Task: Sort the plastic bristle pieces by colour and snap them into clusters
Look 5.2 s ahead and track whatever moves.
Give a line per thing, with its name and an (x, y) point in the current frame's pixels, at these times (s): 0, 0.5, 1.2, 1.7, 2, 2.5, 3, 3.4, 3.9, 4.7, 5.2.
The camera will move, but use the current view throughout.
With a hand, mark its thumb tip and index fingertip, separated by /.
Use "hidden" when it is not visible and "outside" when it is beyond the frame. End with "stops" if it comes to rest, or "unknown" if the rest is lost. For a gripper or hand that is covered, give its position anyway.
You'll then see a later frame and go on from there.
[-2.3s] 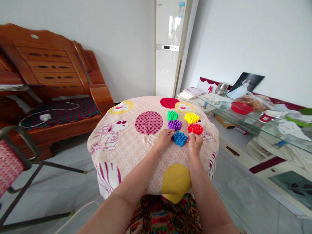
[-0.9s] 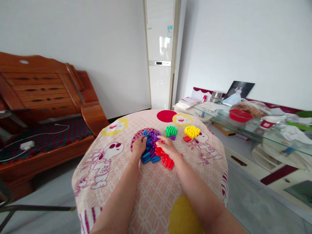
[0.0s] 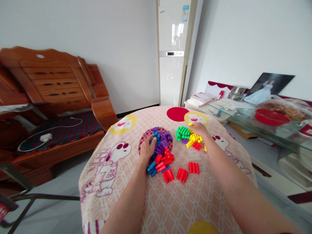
yellow plastic piece: hidden hidden hidden hidden hidden hidden hidden hidden (173, 139) (210, 135) (211, 134)
bunch of red plastic pieces: (165, 162) (165, 167) (166, 170) hidden hidden hidden hidden hidden hidden hidden hidden
bunch of purple plastic pieces: (162, 144) (156, 154) (155, 153) hidden hidden hidden hidden hidden hidden hidden hidden
bunch of green plastic pieces: (183, 133) (168, 149) (169, 151) hidden hidden hidden hidden hidden hidden hidden hidden
left hand: (154, 138)/(154, 135) (156, 136)/(157, 132) (152, 141)/(151, 145) (160, 144)/(166, 141) (150, 144)/(156, 140) (150, 140)/(151, 135) (150, 138)/(149, 134) (150, 139)/(150, 135) (151, 139)/(151, 136) stops
right hand: (188, 127)/(190, 129) (164, 152)/(161, 147) (184, 152)/(183, 144) (163, 134)/(163, 128) (189, 144)/(186, 139) (166, 168)/(166, 155) (194, 125)/(193, 122) (179, 127)/(178, 129) (176, 142)/(170, 138) (212, 132)/(210, 136) (201, 130)/(198, 129)

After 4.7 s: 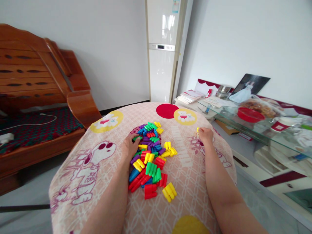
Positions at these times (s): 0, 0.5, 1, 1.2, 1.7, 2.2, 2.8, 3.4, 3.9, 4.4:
yellow plastic piece: (168, 146) (168, 146) (168, 142) (170, 138) (206, 128) (202, 131) (202, 131) (202, 131) (202, 131) hidden
yellow plastic piece: (173, 151) (173, 151) (173, 151) (173, 151) (173, 151) (173, 151) (171, 150) (183, 136) (208, 127) (205, 129)
right hand: (199, 129)/(198, 133) (189, 128)/(187, 126) (171, 143)/(169, 145) (174, 136)/(173, 139) (209, 127)/(208, 129) (206, 127)/(204, 130) (170, 158)/(170, 150) (184, 138)/(181, 135) (209, 128)/(208, 126) (208, 129)/(205, 127)

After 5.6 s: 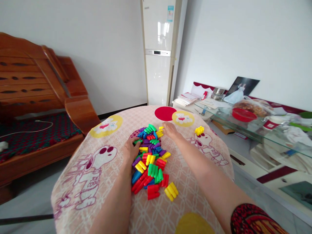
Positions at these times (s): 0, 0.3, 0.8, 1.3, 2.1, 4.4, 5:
yellow plastic piece: (161, 129) (181, 131) (186, 133) (188, 134) hidden hidden hidden
right hand: (163, 129)/(161, 127) (184, 133)/(183, 133) (193, 134)/(192, 133) (190, 136)/(190, 137) (183, 138)/(183, 140) unknown

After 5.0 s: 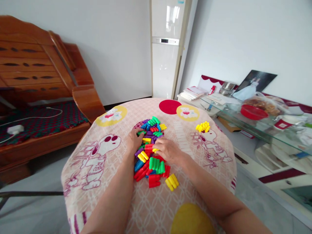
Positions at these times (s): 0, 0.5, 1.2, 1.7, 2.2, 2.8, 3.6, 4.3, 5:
yellow plastic piece: (156, 150) (196, 134) (200, 135) (203, 131) hidden hidden hidden hidden hidden
yellow plastic piece: hidden hidden hidden hidden hidden (171, 137) (198, 125) (198, 125) hidden
yellow plastic piece: (163, 127) (163, 127) (163, 127) (163, 127) (163, 127) (163, 127) (163, 127) (163, 127) (181, 118)
right hand: (156, 152)/(153, 152) (196, 131)/(195, 131) (204, 133)/(201, 134) (207, 130)/(204, 128) (167, 152)/(166, 153) (175, 139)/(172, 136) (202, 123)/(197, 124) (170, 124)/(170, 127) (183, 118)/(180, 116)

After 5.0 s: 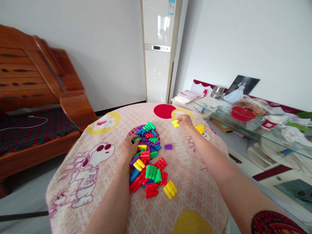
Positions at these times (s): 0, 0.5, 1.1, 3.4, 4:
yellow plastic piece: (176, 123) (195, 123) (194, 127) hidden hidden
right hand: (178, 123)/(175, 120) (199, 122)/(194, 122) (197, 123)/(192, 122) (175, 125)/(175, 128) (146, 145)/(141, 146)

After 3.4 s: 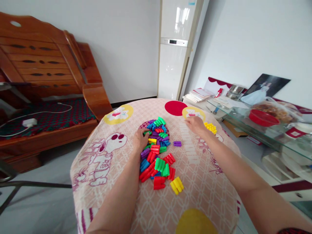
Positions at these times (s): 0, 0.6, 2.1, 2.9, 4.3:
yellow plastic piece: (153, 140) (153, 139) (202, 129) (203, 130) hidden
yellow plastic piece: (177, 185) (177, 185) (177, 185) (177, 185) (202, 128)
right hand: (186, 123)/(186, 125) (156, 139)/(151, 140) (201, 131)/(201, 132) (182, 162)/(182, 162) (202, 124)/(201, 122)

